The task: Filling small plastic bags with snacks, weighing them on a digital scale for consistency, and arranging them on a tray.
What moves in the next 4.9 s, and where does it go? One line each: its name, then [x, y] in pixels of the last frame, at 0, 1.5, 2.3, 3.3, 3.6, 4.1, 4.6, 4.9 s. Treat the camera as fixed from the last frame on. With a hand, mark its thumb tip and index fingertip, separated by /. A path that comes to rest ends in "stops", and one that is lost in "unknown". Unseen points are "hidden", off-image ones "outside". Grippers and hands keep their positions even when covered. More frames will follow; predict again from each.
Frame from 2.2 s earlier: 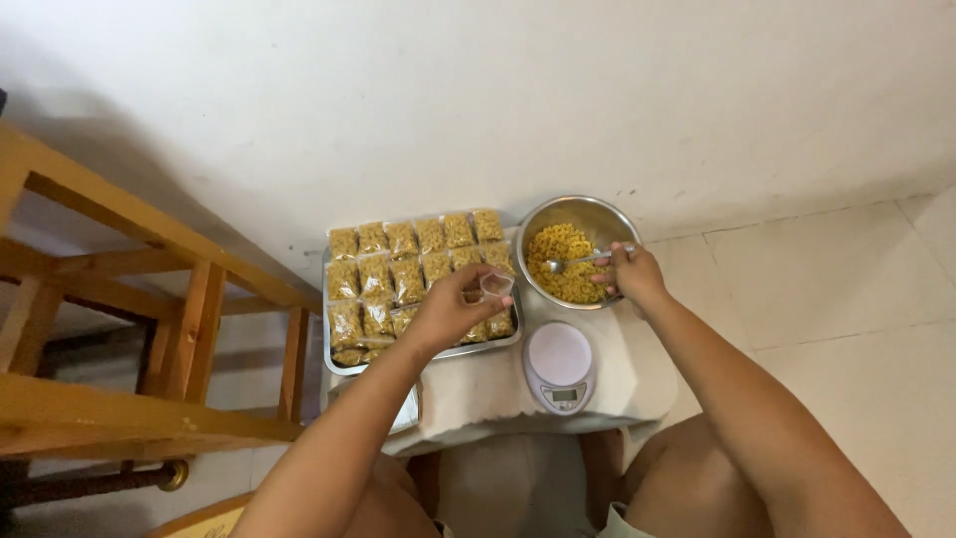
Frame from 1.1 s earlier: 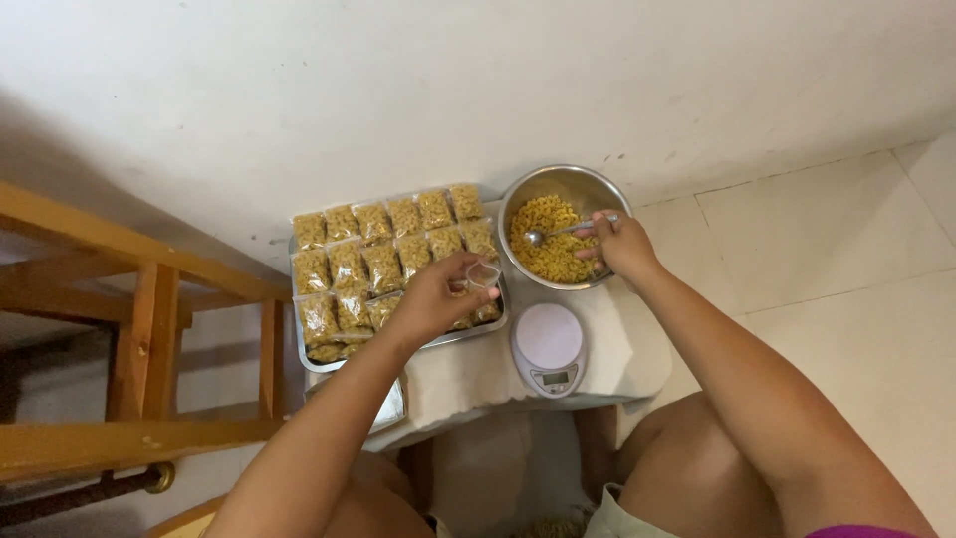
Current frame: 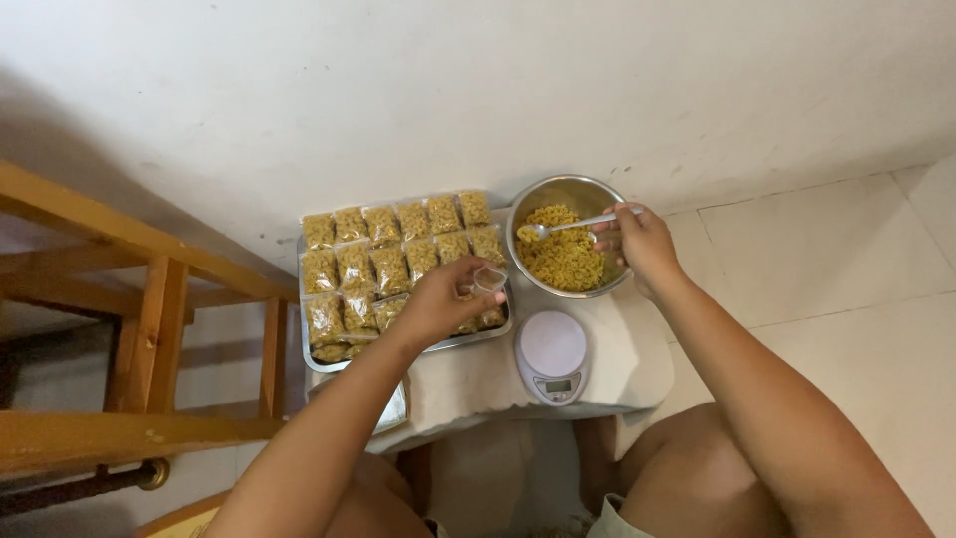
metal spoon: [575, 224] [570, 244] [576, 237] [561, 221] [576, 232] [567, 243] stops
right hand: [622, 205]/[607, 213] [597, 233]/[592, 233] [616, 220]/[603, 228] [608, 216]/[592, 217] [604, 220]/[596, 222] [594, 230]/[590, 231] [603, 227]/[596, 234] [608, 224]/[596, 231]

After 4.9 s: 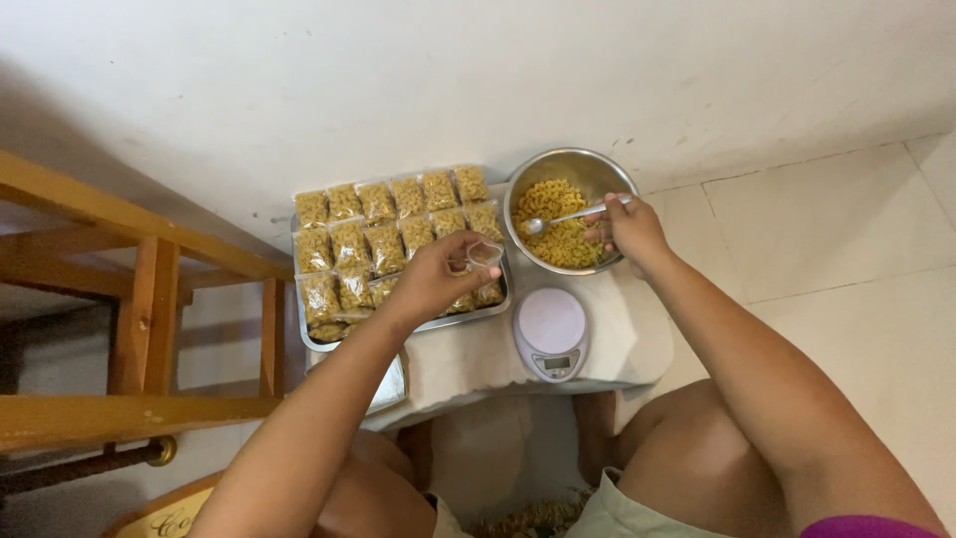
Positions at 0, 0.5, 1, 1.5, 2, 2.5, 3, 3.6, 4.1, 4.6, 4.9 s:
metal spoon: [571, 217] [564, 200] [581, 178] [569, 217] [568, 218] [574, 218] [566, 223] [573, 225] [571, 199] [559, 188] [578, 201]
right hand: [611, 197]/[598, 204] [619, 175]/[597, 182] [635, 170]/[615, 172] [598, 204]/[592, 206] [603, 200]/[594, 205] [608, 198]/[602, 203] [602, 201]/[598, 206] [612, 204]/[602, 213] [621, 174]/[598, 185] [609, 181]/[589, 182] [605, 186]/[594, 190]

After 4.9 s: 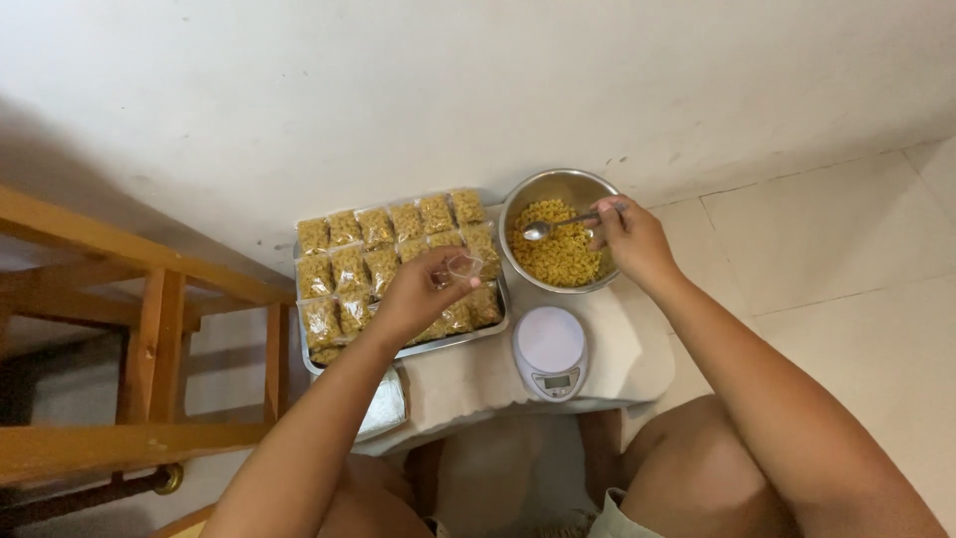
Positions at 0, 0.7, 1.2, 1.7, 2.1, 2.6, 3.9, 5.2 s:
metal spoon: [571, 220] [571, 237] [575, 226] [552, 217] [541, 225] [583, 232] [523, 268] [523, 268]
small clear zip bag: [465, 275] [468, 278] [470, 277] [475, 278] [474, 275] [477, 270] [543, 340] [550, 336]
left hand: [476, 286]/[467, 252] [479, 290]/[471, 259] [482, 292]/[474, 260] [489, 290]/[478, 256] [490, 291]/[479, 254] [460, 274]/[457, 222] [529, 329]/[533, 319] [480, 330]/[482, 314]
right hand: [595, 205]/[585, 208] [604, 218]/[596, 226] [615, 206]/[602, 216] [608, 192]/[586, 201] [589, 220]/[574, 221] [603, 233]/[596, 229] [542, 333]/[542, 322] [575, 317]/[582, 295]

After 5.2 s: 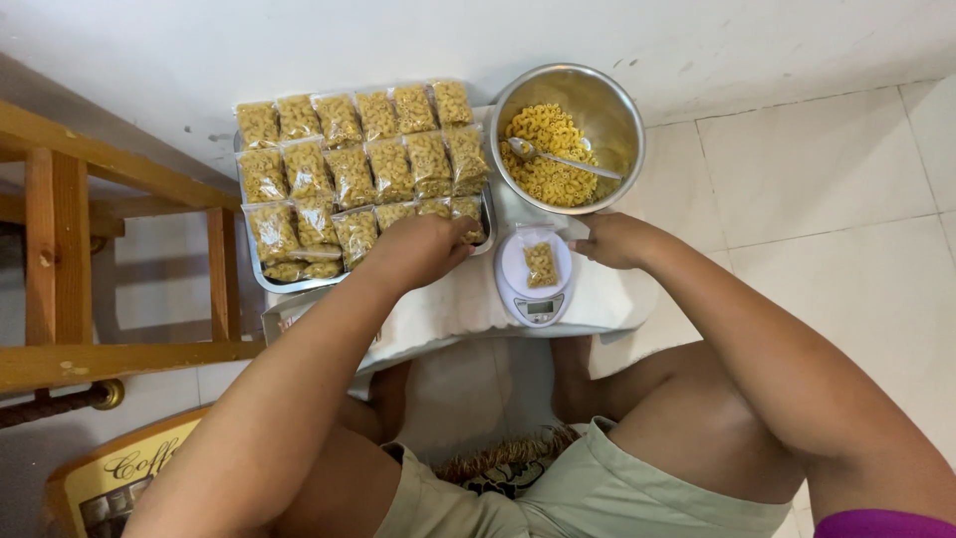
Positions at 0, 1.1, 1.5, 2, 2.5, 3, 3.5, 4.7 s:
small clear zip bag: [539, 260] [538, 262] [532, 269] [520, 197] [513, 198] [515, 191] [520, 195] [513, 184]
left hand: [467, 250]/[470, 232] [470, 256]/[475, 234] [485, 262]/[489, 238] [520, 193]/[524, 178] [509, 184]/[512, 175] [502, 173]/[508, 164] [517, 194]/[512, 174] [496, 165]/[511, 159]
right hand: [571, 241]/[578, 217] [546, 244]/[550, 231] [542, 247]/[540, 241] [543, 187]/[541, 174] [527, 189]/[527, 156] [537, 168]/[531, 155] [531, 184]/[528, 166] [524, 185]/[524, 159]

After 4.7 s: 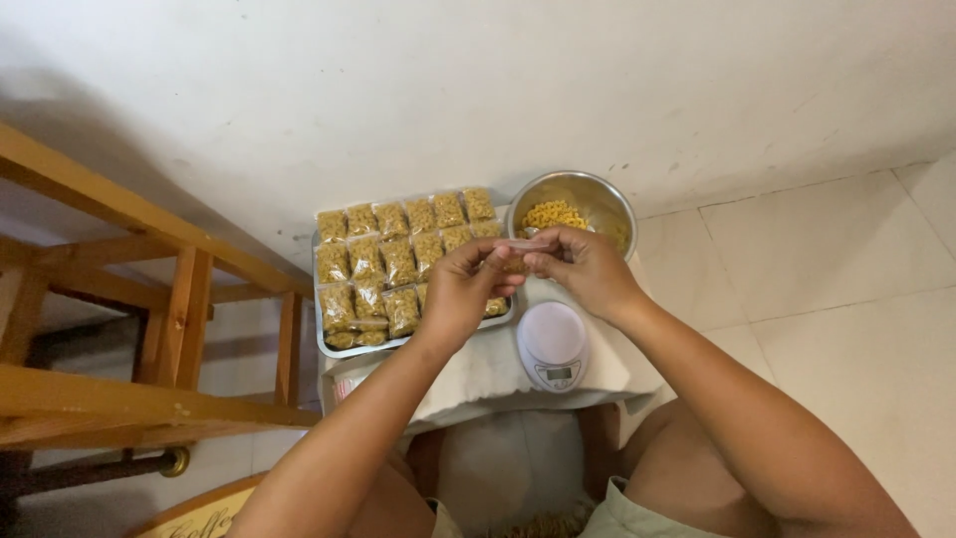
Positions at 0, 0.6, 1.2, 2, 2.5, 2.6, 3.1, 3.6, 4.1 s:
small clear zip bag: [517, 259] [519, 254] [517, 265] [511, 278] [517, 256] stops
left hand: [504, 245]/[516, 241] [504, 246]/[517, 242] [522, 258]/[522, 251] [515, 267]/[513, 251] [523, 290]/[510, 275] [520, 293]/[506, 275] [513, 271]/[503, 263] [514, 272]/[497, 260] [516, 285]/[483, 285]
right hand: [527, 260]/[527, 242] [531, 244]/[524, 237] [525, 257]/[518, 251] [531, 255]/[523, 255] [520, 274]/[526, 219] [518, 277]/[525, 224] [510, 287]/[515, 233] [516, 299]/[520, 238] [525, 274]/[522, 252]

